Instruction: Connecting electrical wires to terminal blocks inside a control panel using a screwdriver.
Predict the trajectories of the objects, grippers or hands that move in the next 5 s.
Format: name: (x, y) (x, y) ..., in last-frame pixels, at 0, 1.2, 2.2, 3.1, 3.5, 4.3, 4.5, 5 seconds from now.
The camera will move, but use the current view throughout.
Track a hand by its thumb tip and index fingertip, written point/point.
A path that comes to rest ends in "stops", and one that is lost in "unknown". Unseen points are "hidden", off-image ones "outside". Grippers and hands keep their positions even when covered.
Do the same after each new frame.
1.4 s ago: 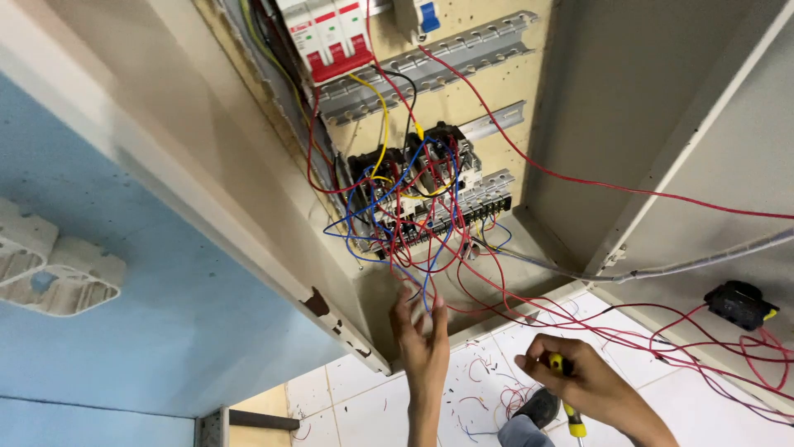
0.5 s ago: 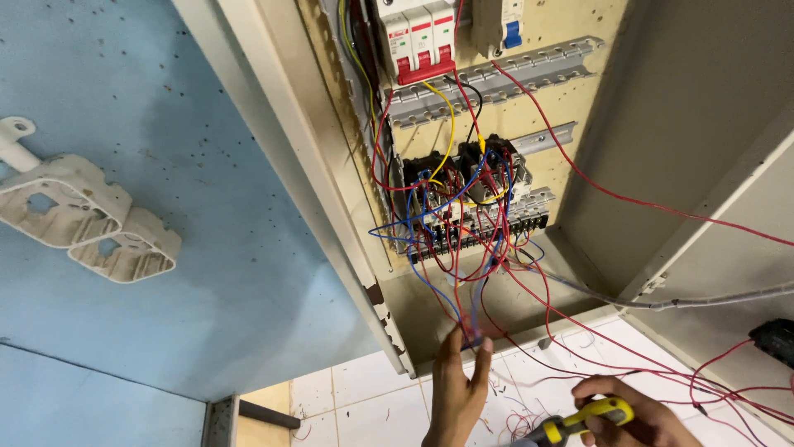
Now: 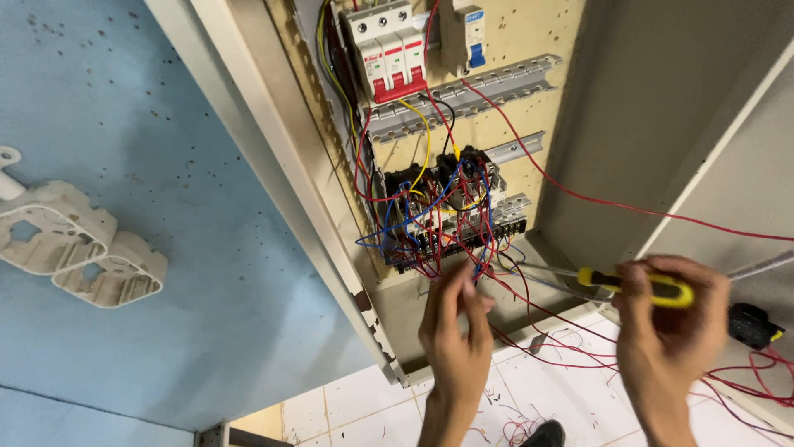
yellow and black screwdriver: (598, 279) (520, 189) (534, 241) (536, 220) (641, 222) (550, 186) stops
blue wire: (478, 268) (464, 230) (490, 198) (502, 182) (496, 175) (489, 207) stops
left hand: (467, 287)/(474, 265) (464, 257)/(449, 240) (502, 197)/(480, 179) (458, 213)/(450, 246) (513, 167)/(487, 194) (473, 159)/(482, 188) stops
right hand: (633, 264)/(658, 267) (495, 167)/(496, 174) (505, 178)/(497, 192) (569, 197)/(553, 187) (681, 204)/(680, 205) (568, 212)/(574, 193) (569, 209)/(575, 195) (576, 210)/(581, 195)

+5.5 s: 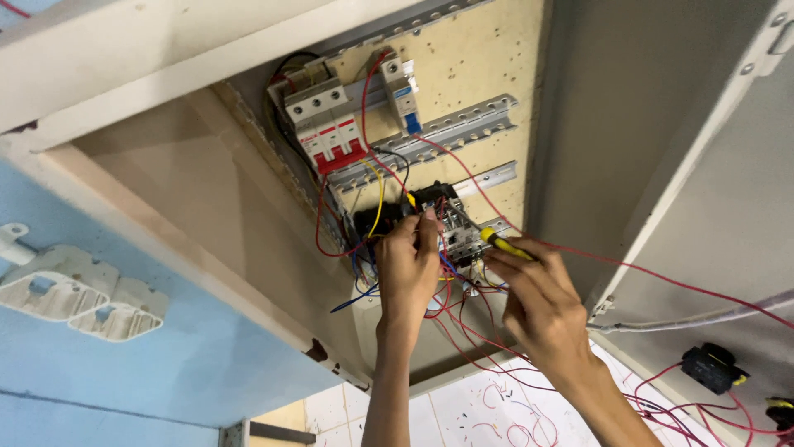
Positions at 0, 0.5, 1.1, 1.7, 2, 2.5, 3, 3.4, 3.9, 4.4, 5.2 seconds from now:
blue wire: (447, 262) (442, 221) (432, 221) (449, 248) (445, 247) (450, 249) (449, 253) (446, 254) (446, 253) (446, 254) (437, 258)
left hand: (428, 214)/(442, 234) (458, 221)/(435, 241) (443, 229)/(426, 206) (430, 192)/(437, 208) (436, 194)/(452, 214) (424, 190)/(420, 208) (427, 193)/(420, 196) (431, 196)/(418, 199) (431, 192)/(415, 198) (425, 189)/(414, 194) (420, 202)/(413, 203)
right hand: (524, 279)/(489, 262) (486, 263)/(491, 228) (510, 276)/(481, 253) (498, 275)/(483, 247) (495, 273)/(482, 250) (510, 290)/(473, 272) (504, 282)/(475, 275) (504, 288)/(478, 281) (514, 283)/(479, 276) (526, 263)/(500, 265) (498, 259)/(476, 259)

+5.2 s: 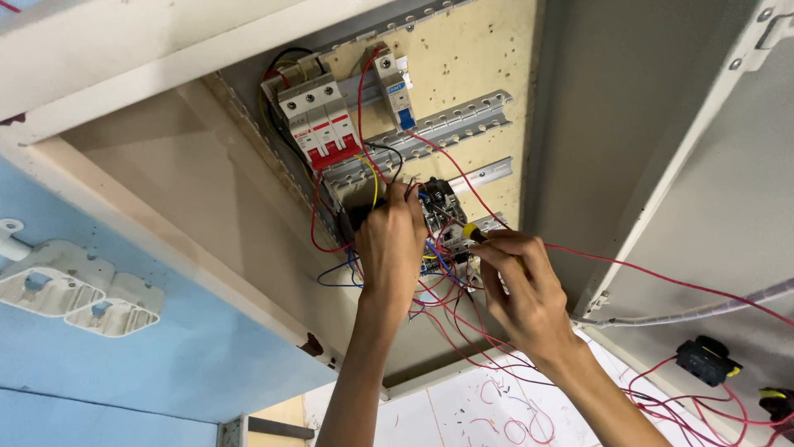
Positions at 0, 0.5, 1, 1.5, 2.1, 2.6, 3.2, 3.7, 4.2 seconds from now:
yellow and black screwdriver: (475, 235) (455, 255) (452, 247) (458, 247) (458, 250) (458, 247) (476, 257) (526, 271) (491, 274)
short black wire: hidden hidden hidden hidden hidden hidden hidden (419, 243) (445, 244)
left hand: (416, 195)/(409, 196) (417, 196)/(410, 202) (417, 198)/(410, 202) (421, 201)/(414, 202) (420, 197)/(415, 198) (419, 191)/(413, 192) (414, 271)/(412, 280) (436, 319)/(428, 295) (451, 251)/(438, 248)
right hand: (492, 250)/(470, 251) (452, 283)/(472, 245) (448, 278)/(458, 242) (468, 271)/(456, 254) (461, 269)/(438, 261) (453, 269)/(462, 237) (484, 296)/(481, 258) (528, 298)/(536, 274) (497, 294)/(501, 274)

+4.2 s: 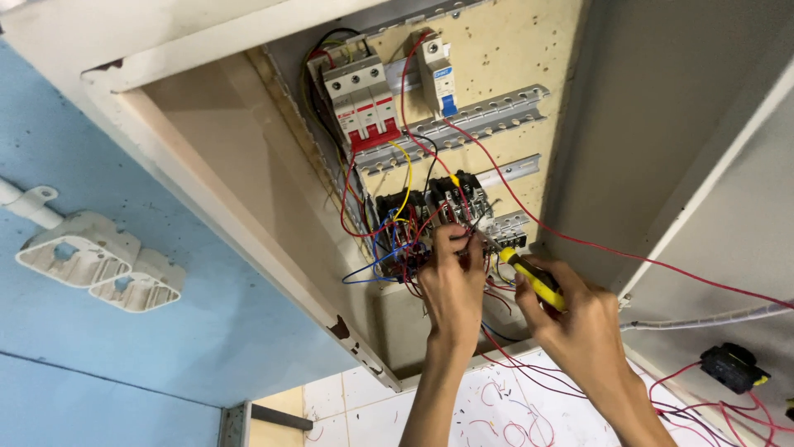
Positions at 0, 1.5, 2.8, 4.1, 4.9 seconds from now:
yellow and black screwdriver: (516, 263) (567, 292) (490, 281) (475, 273) (477, 284)
short yellow wire: (428, 238) (428, 238) (416, 275) (418, 280) (445, 257)
short black wire: (470, 232) (444, 244) stops
left hand: (475, 241)/(463, 236) (459, 257)/(444, 252) (433, 305)/(453, 302) (436, 308)/(457, 307) (486, 285)/(493, 261)
right hand: (522, 283)/(525, 265) (573, 313)/(580, 296) (485, 289)/(491, 276) (484, 287)/(478, 267) (482, 303)/(499, 276)

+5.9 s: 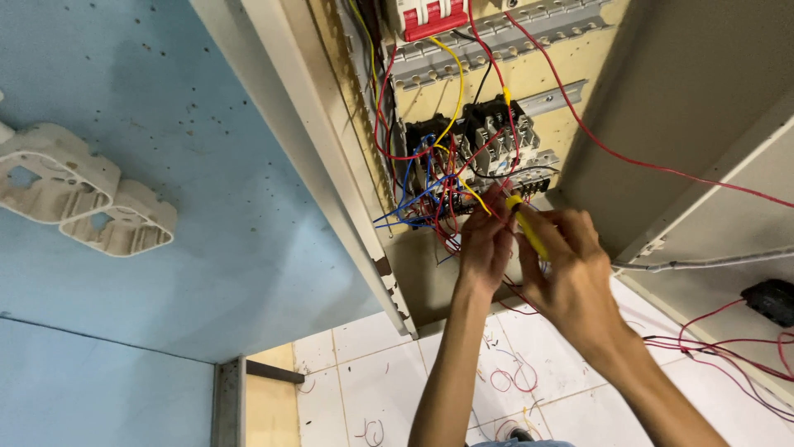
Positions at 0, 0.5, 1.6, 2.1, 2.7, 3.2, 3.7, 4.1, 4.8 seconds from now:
yellow and black screwdriver: (521, 215) (530, 209) (610, 247) (596, 210) (526, 177) (507, 172) (485, 177) (503, 182) (488, 202)
blue wire: (402, 210) (402, 210) (402, 210) (487, 213) (386, 213) (414, 200) (420, 206) (420, 194) (429, 206)
left hand: (505, 206)/(503, 185) (483, 180)/(500, 173) (469, 227)/(463, 203) (506, 251)/(501, 253) (417, 231)/(440, 238) (449, 208)/(447, 198) (468, 195)/(480, 224) (488, 176)/(488, 192) (473, 183)/(492, 195)
right hand: (525, 242)/(515, 216) (550, 249)/(527, 239) (659, 258)/(659, 250) (637, 234)/(649, 216) (539, 194)/(558, 179) (513, 188)/(526, 174) (505, 244)/(494, 207) (504, 219)/(548, 190) (500, 238)/(501, 240)

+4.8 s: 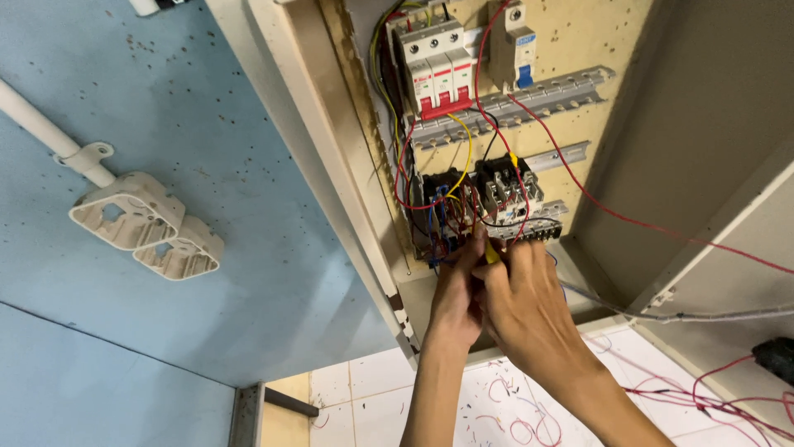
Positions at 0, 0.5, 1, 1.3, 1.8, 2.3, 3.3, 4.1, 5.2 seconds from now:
yellow and black screwdriver: (490, 251) (487, 230) (493, 229) (494, 231) (526, 250) (514, 261) (486, 245) (469, 268) (481, 236)
blue wire: (439, 252) (439, 257) (440, 259) (447, 264) (417, 282) (415, 217) (406, 205) (428, 228) (428, 228)
left hand: (479, 233)/(497, 243) (492, 234)/(502, 253) (477, 234)/(514, 227) (494, 241)/(498, 246) (458, 244)/(444, 232) (447, 211)/(434, 202) (425, 204)/(427, 201) (465, 227)/(473, 237) (475, 235)/(494, 219)
right hand: (501, 284)/(501, 286) (508, 277)/(494, 273) (501, 275)/(499, 227) (485, 275)/(510, 221) (530, 268)/(533, 253) (519, 266)/(517, 261) (482, 255)/(485, 244) (471, 292)/(480, 255) (482, 263)/(506, 241)

